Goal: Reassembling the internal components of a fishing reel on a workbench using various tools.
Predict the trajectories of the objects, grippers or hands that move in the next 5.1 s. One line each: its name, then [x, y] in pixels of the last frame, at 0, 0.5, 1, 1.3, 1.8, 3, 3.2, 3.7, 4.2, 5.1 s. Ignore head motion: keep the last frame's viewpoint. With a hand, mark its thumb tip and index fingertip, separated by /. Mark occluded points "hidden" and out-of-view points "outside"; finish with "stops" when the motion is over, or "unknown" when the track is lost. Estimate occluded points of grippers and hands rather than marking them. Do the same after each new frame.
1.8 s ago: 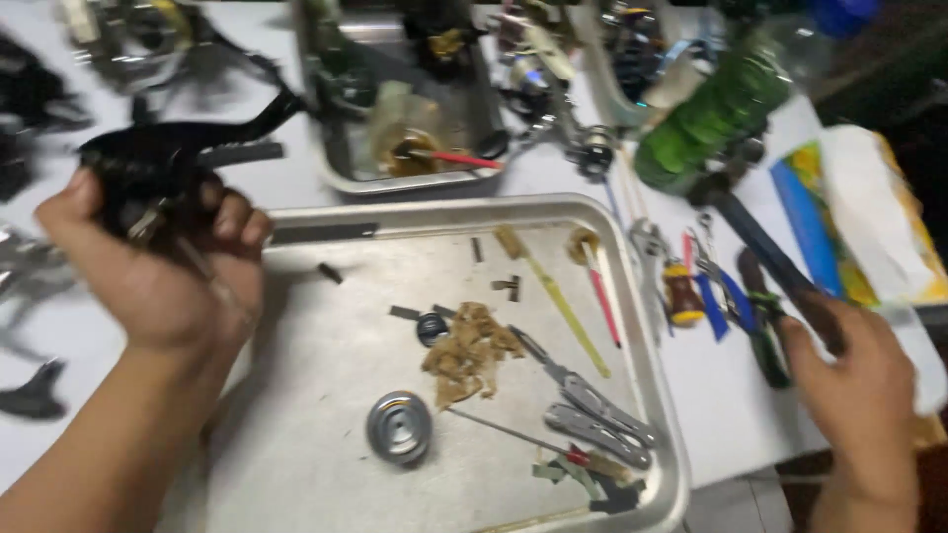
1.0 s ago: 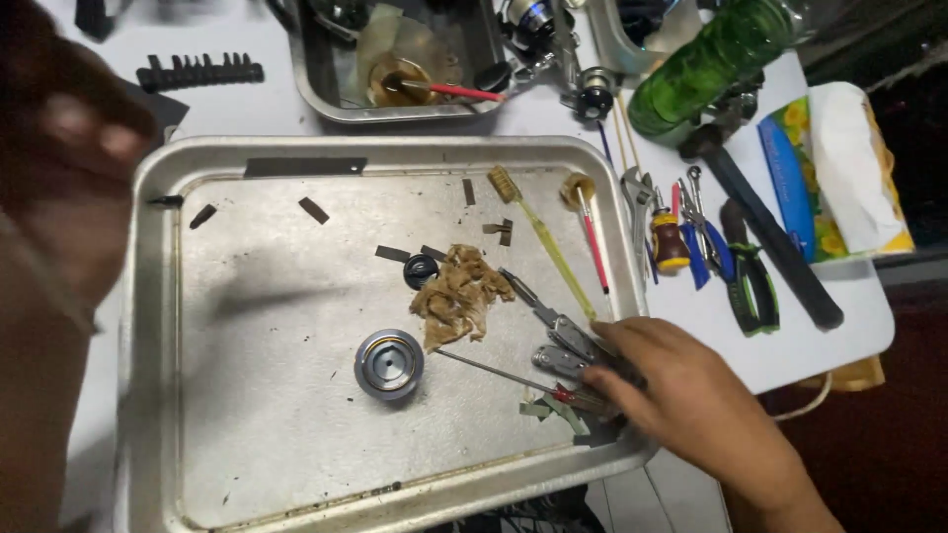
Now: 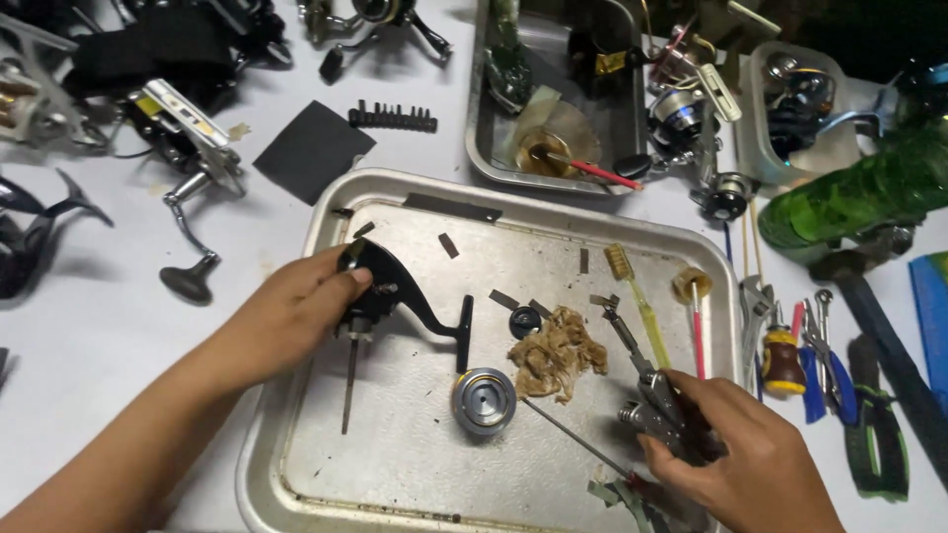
black fishing reel body: [382, 289] [373, 330] [385, 375] stops
silver folding multitool pliers: [667, 415] [645, 394] [597, 372] [575, 389] [596, 380] [644, 354] [632, 352] [633, 362] [648, 362] [725, 261]
metal screwdriver bit adapter: [621, 329] [578, 312] [506, 298] [486, 329] [405, 243] [364, 203] [392, 222] [490, 287] stops
left hand: [364, 269]/[354, 300] [355, 320]/[369, 293] [369, 316]/[378, 267] [426, 315]/[466, 298] [382, 239]/[382, 227] [354, 211]/[338, 198] [412, 218]/[393, 198] [605, 301]/[600, 305] [657, 328]/[623, 309] [804, 310]/[798, 264]
right hand: [649, 440]/[665, 375] [621, 426]/[633, 356] [573, 405]/[575, 331] [549, 429]/[553, 344] [572, 408]/[574, 329] [655, 362]/[640, 306] [662, 345]/[624, 308] [623, 382]/[624, 374] [646, 394]/[659, 411] [833, 296]/[745, 210]

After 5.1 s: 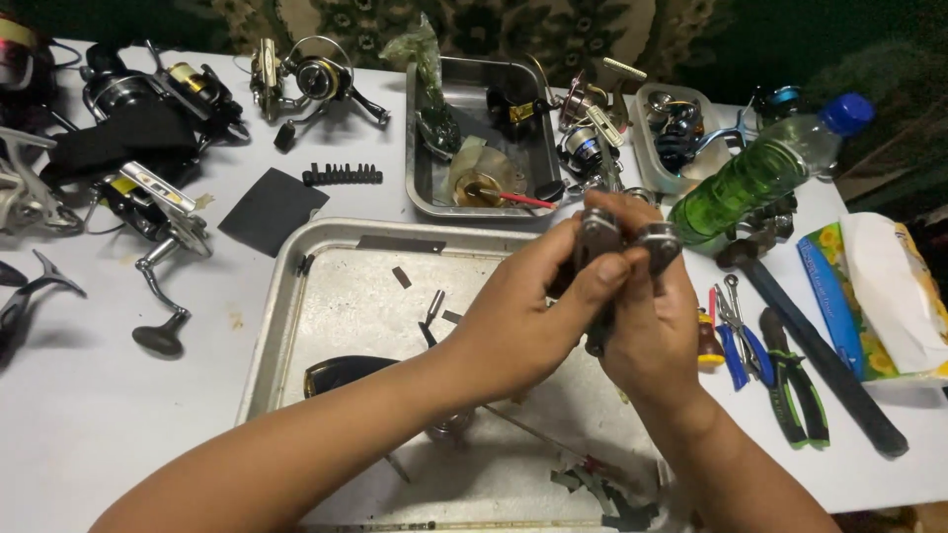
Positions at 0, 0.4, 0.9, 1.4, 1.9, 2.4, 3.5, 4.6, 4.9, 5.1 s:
black fishing reel body: [348, 379] [348, 379] [348, 379] [348, 379] [348, 379] [348, 379] [284, 334] [436, 265] [448, 280] [451, 283]
silver folding multitool pliers: [619, 259] [603, 187] [491, 233] [507, 322] [593, 212] [619, 166] [682, 308] [577, 322] [563, 316] [557, 318]
left hand: [617, 265]/[631, 241] [488, 62]/[549, 81] [476, 155]/[490, 158] [474, 343]/[538, 232] [561, 236]/[557, 198] [614, 278]/[582, 142] [311, 293]/[307, 321] [485, 300]/[446, 248] [496, 322]/[446, 295] [493, 323]/[448, 288]
right hand: [643, 256]/[595, 210] [759, 116]/[710, 97] [512, 284]/[510, 269] [534, 342]/[554, 334] [604, 260]/[592, 236] [615, 234]/[613, 178] [657, 332]/[631, 287] [552, 344]/[570, 287] [540, 341]/[561, 286] [535, 341]/[549, 292]

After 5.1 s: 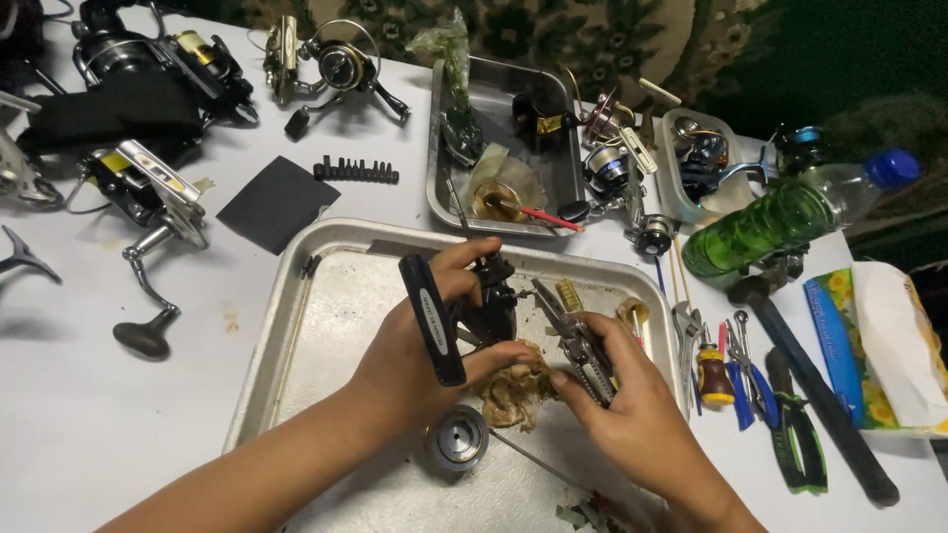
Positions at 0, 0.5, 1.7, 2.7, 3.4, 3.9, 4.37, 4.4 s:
black fishing reel body: [481, 311] [482, 315] [474, 368] [441, 330] [456, 331] [474, 360] [443, 311] [443, 312]
silver folding multitool pliers: [578, 348] [574, 351] [583, 376] [575, 352] [580, 364] [579, 385] [579, 357] [575, 357]
small metal screw: [524, 295] [528, 301] hidden [518, 325] [513, 357] [508, 332] [502, 302] [503, 300]
left hand: [523, 357]/[475, 314] [525, 358]/[480, 322] [487, 347]/[499, 337] [490, 345]/[457, 345] [478, 341]/[496, 308] [491, 371]/[500, 358] [481, 321]/[451, 312] [480, 320]/[450, 317]
right hand: [555, 372]/[569, 318] [557, 377]/[572, 319] [608, 355]/[599, 323] [575, 395]/[580, 329] [595, 376]/[595, 330] [607, 331]/[602, 343] [562, 397]/[573, 336] [553, 397]/[568, 335]

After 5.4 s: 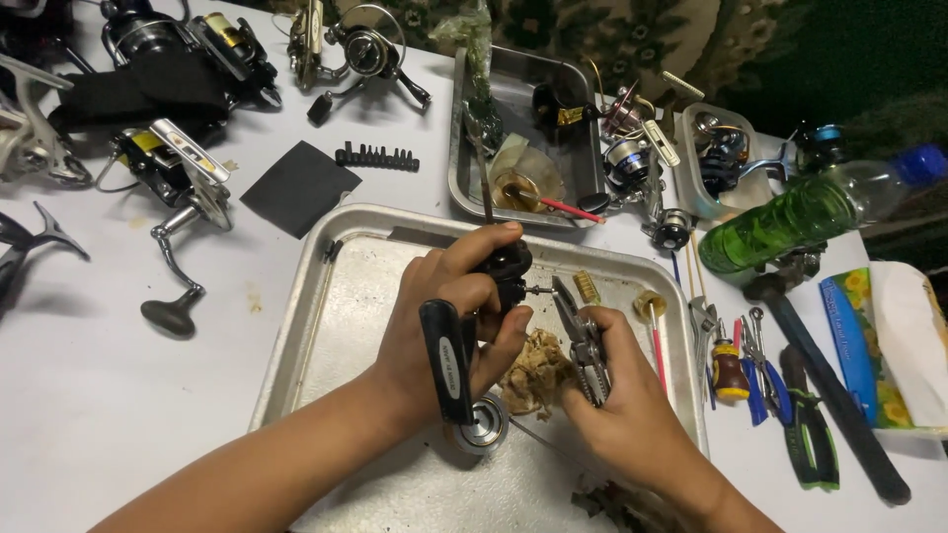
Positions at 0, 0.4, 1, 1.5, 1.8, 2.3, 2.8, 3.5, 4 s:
black fishing reel body: [486, 301] [491, 307] [494, 307] [492, 297] [479, 278] [499, 291] [516, 325] [517, 322] [514, 315]
silver folding multitool pliers: [584, 343] [583, 345] [599, 333] [643, 347] [595, 447] [569, 456] [577, 466] stops
small metal screw: [541, 290] [542, 296] [549, 323] [533, 304] [523, 291] [531, 305] [542, 329] [538, 329] [534, 322]
left hand: [522, 312]/[486, 321] [531, 318]/[487, 325] [524, 327]/[519, 307] [512, 306]/[514, 286] [502, 290]/[481, 283] [517, 310]/[498, 295] [522, 338]/[515, 321] [516, 332]/[515, 323] [518, 328]/[513, 315]
right hand: [565, 384]/[574, 318] [570, 382]/[573, 325] [612, 357]/[605, 305] [627, 369]/[655, 315] [590, 471]/[611, 423] [553, 484]/[573, 429] [563, 338]/[554, 338] [557, 329]/[555, 342] [548, 329]/[547, 331]

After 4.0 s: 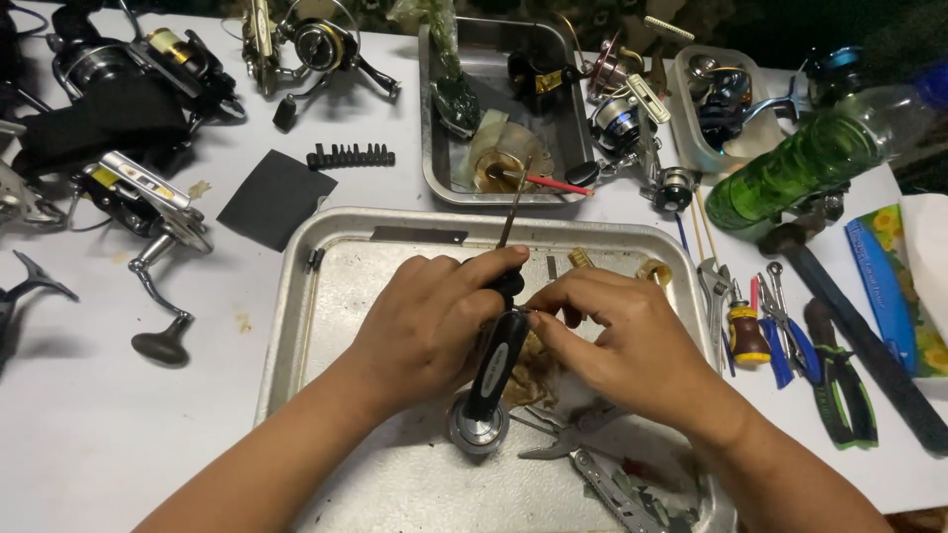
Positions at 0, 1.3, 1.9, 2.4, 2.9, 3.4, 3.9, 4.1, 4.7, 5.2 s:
black fishing reel body: [496, 308] [366, 237] [285, 270] [320, 301] [144, 309] [95, 313] [96, 306] [101, 305] [104, 304] [120, 298]
silver folding multitool pliers: [590, 456] [590, 456] [590, 456] [594, 451] [506, 242] [303, 150] [307, 135] [286, 103] [314, 177] [317, 173]
small metal screw: [524, 309] [461, 266] [453, 291] stops
left hand: [502, 321]/[495, 309] [382, 226]/[370, 219] [292, 252]/[253, 240] [329, 287]/[297, 269] [115, 301]/[92, 265] [65, 309]/[49, 274] [67, 301]/[53, 267] [68, 302]/[57, 266] [74, 299]/[56, 264] [92, 292]/[72, 261]
right hand: [535, 318]/[536, 320] [469, 268]/[482, 269] [604, 509]/[588, 371] [607, 474]/[591, 412] [528, 278]/[500, 195] [319, 179]/[299, 116] [325, 164]/[294, 101] [318, 143]/[280, 72] [320, 190]/[303, 164] [324, 201]/[294, 147]

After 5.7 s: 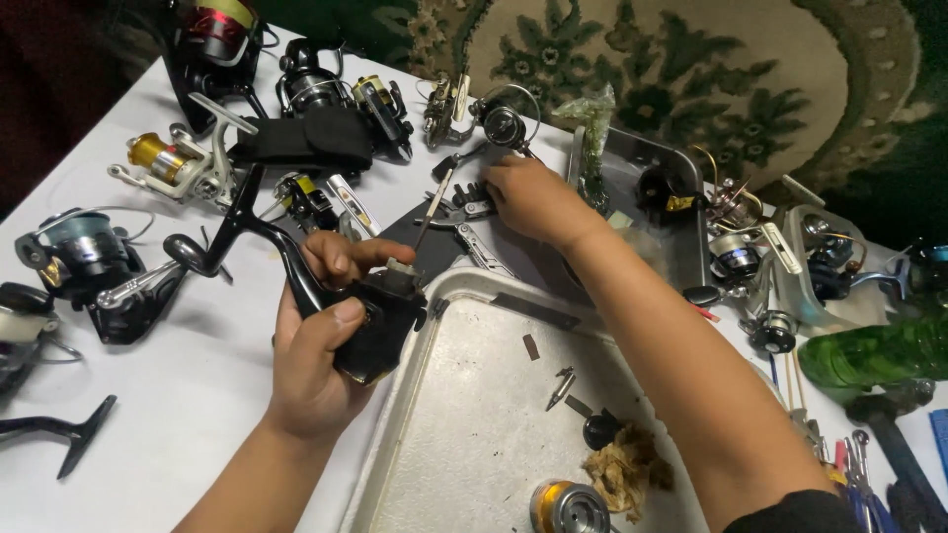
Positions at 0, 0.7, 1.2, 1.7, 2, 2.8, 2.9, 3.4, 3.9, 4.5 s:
black fishing reel body: [370, 318] [358, 315] [377, 313] [488, 332] [602, 360] [697, 432] [692, 431] [705, 419] [710, 413] [704, 404]
black screwdriver bit holder strip: [474, 194] [479, 178] [512, 234] [528, 242] stops
metal shaft with black cap: hidden hidden hidden hidden hidden [667, 421] [661, 420] [631, 397] [616, 373] [577, 333]
left hand: [357, 306]/[343, 272] [341, 303]/[331, 268] [368, 299]/[352, 269] [496, 321]/[474, 299] [626, 379]/[605, 355] [652, 439]/[665, 417] [648, 435]/[660, 415] [612, 401]/[632, 384] [601, 380]/[610, 353] [568, 347]/[575, 329]
right hand: [494, 188]/[490, 191] [497, 182]/[503, 179] [525, 239]/[535, 240] [592, 286]/[582, 274] [673, 415]/[668, 367] [657, 488]/[675, 395] [652, 489]/[671, 396] [672, 462]/[695, 384] [684, 455]/[710, 373] [681, 451]/[693, 374]

